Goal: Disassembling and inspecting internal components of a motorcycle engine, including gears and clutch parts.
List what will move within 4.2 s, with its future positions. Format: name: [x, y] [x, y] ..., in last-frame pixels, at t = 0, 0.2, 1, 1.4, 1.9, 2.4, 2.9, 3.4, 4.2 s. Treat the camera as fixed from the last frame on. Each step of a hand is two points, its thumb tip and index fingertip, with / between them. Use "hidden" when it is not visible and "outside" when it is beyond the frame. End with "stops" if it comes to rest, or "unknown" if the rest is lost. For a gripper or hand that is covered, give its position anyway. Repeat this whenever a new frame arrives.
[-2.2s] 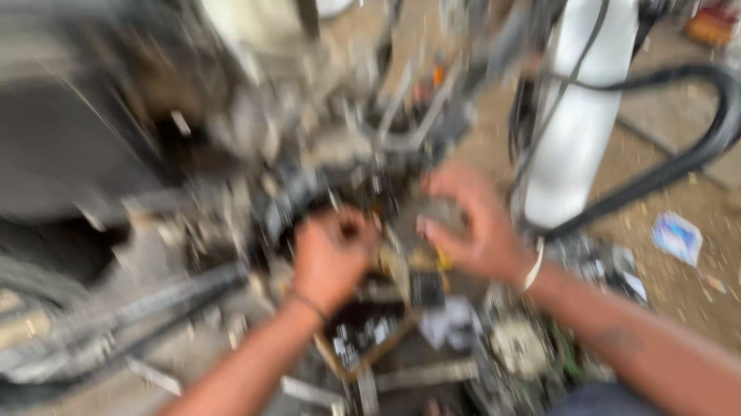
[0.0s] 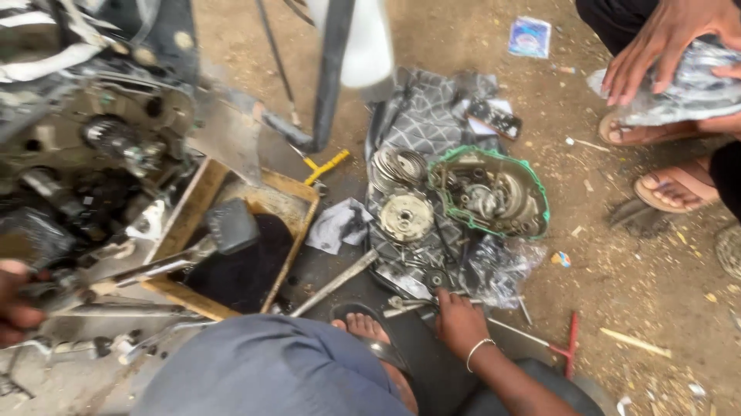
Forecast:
small dark oil strainer screen: hidden [42, 258] outside outside outside outside outside outside outside
flat metal bar: hidden hidden hidden [123, 253] [176, 229] [153, 237] [124, 231] [101, 243] [86, 234]

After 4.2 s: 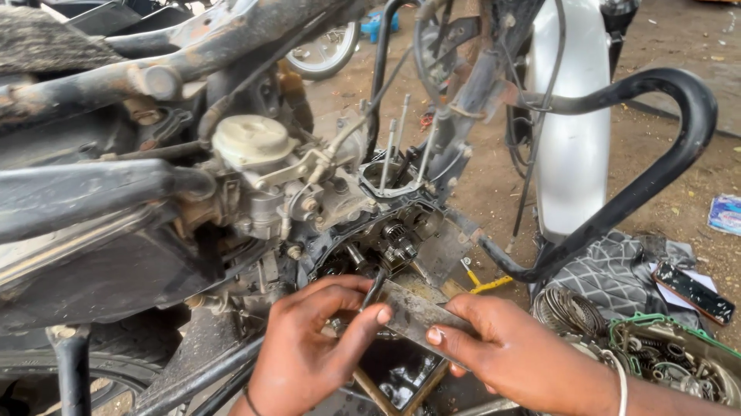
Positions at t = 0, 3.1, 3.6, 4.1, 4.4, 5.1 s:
small dark oil strainer screen: [375, 290] hidden [365, 298] [348, 300] [343, 292] [355, 301]
flat metal bar: [421, 317] hidden [483, 314] [438, 289] [451, 316] [463, 282]
left hand: [381, 314]/[366, 316] [93, 342]/[144, 322] [344, 295]/[368, 286] [328, 293]/[353, 291] [327, 288]/[350, 281] [338, 290]/[362, 296]
right hand: [424, 334]/[445, 351] [454, 220]/[458, 223] [499, 341]/[495, 327] [480, 303]/[450, 274] [497, 326]/[450, 306] [485, 306]/[468, 284]

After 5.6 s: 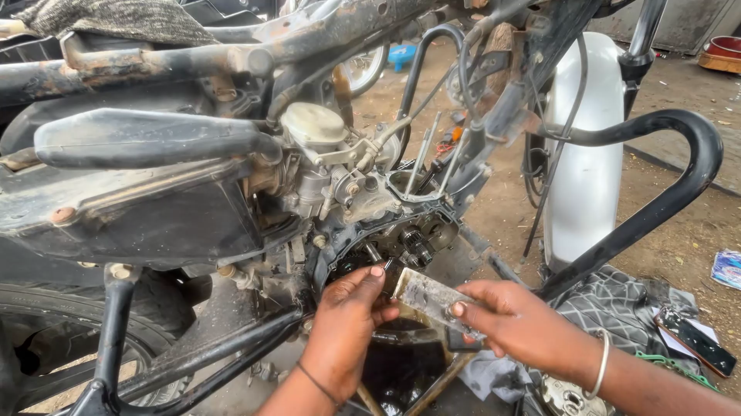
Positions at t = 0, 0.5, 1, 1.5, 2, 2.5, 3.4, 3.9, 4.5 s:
small dark oil strainer screen: [390, 277] [393, 284] [394, 281] [396, 284] [396, 287] stops
left hand: [377, 270]/[398, 275] [386, 275]/[404, 281] [385, 274]/[402, 281] [389, 279]/[405, 288] [390, 278]/[406, 288] [399, 279]/[407, 305] [400, 280]/[412, 299] [401, 280]/[413, 293] [395, 280]/[404, 290]
right hand: [448, 309]/[442, 312] [448, 308]/[444, 315] [450, 308]/[445, 317] [453, 309]/[453, 317] [460, 309]/[458, 311] [466, 309]/[468, 307] [476, 312]/[474, 291] [469, 319]/[467, 292] [479, 333]/[444, 290]

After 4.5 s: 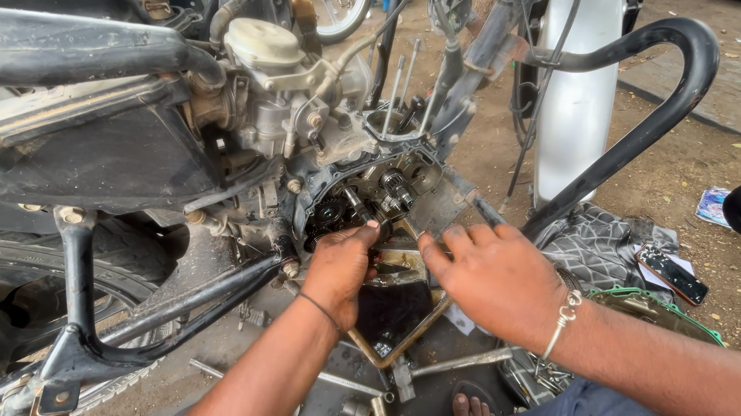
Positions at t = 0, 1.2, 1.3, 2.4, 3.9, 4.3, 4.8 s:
small dark oil strainer screen: [381, 235] [341, 212] [337, 213] [380, 224] [376, 227] stops
flat metal bar: [415, 235] [442, 252] [455, 248] [435, 216] [421, 224] [431, 214] [418, 228]
left hand: [375, 224]/[386, 235] [332, 199]/[346, 219] [329, 199]/[344, 215] [371, 207]/[383, 229] stops
right hand: [461, 273]/[426, 230] [496, 260]/[456, 234] [505, 255]/[465, 229] [465, 237]/[448, 213] [461, 239]/[443, 216] [461, 235]/[446, 209] [457, 242]/[439, 212]

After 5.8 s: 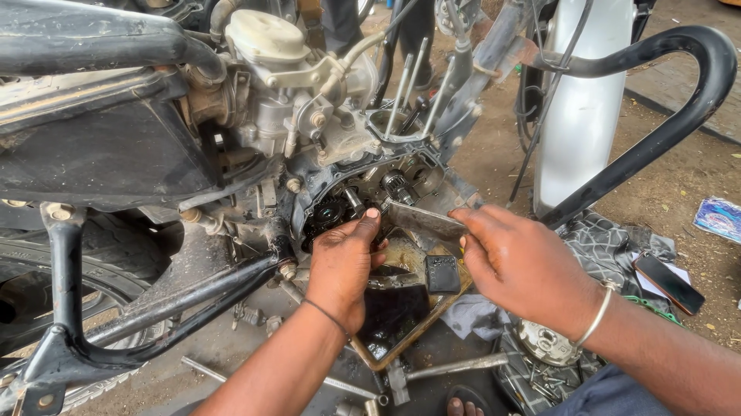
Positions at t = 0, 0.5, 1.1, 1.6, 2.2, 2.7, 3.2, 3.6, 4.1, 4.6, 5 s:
flat metal bar: [428, 223] [427, 227] [430, 224] [437, 219] [447, 212] [439, 207] [437, 205] [447, 189] [431, 210] [421, 222] [433, 204]
left hand: [375, 213]/[387, 223] [372, 212]/[388, 220] [375, 211]/[391, 220] [377, 211]/[392, 220] [374, 207]/[392, 215] [375, 206]/[392, 214] [373, 205]/[391, 215] [370, 206]/[386, 217] [365, 203]/[385, 214] stops
right hand: [464, 248]/[453, 212] [450, 246]/[442, 227] [459, 244]/[449, 223] [462, 240]/[456, 216] [473, 239]/[469, 211] [468, 239]/[463, 216] [468, 236]/[464, 214] [481, 224]/[479, 205] [465, 243]/[460, 229] [463, 246]/[457, 232] [470, 238]/[462, 216]

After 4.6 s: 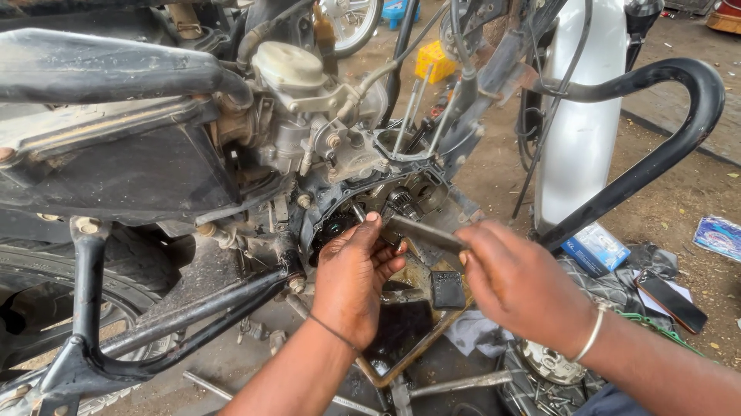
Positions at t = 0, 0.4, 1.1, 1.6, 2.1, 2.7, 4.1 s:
small dark oil strainer screen: [391, 231] [394, 231] [391, 235] [396, 231] [392, 226] [396, 228] [405, 219]
flat metal bar: [428, 235] [440, 217] [452, 211] [438, 216] [455, 215] [445, 245] [455, 234]
left hand: [373, 216]/[390, 227] [374, 217]/[393, 228] [377, 221]/[394, 241] [379, 219]/[395, 243] [383, 216]/[386, 230] [386, 215]/[383, 221] [397, 219]/[399, 216]
right hand: [469, 258]/[463, 244] [476, 250]/[467, 229] [485, 246]/[481, 221] [479, 244]/[470, 219] [507, 259]/[487, 222] [487, 280]/[462, 246] [497, 268]/[479, 229]

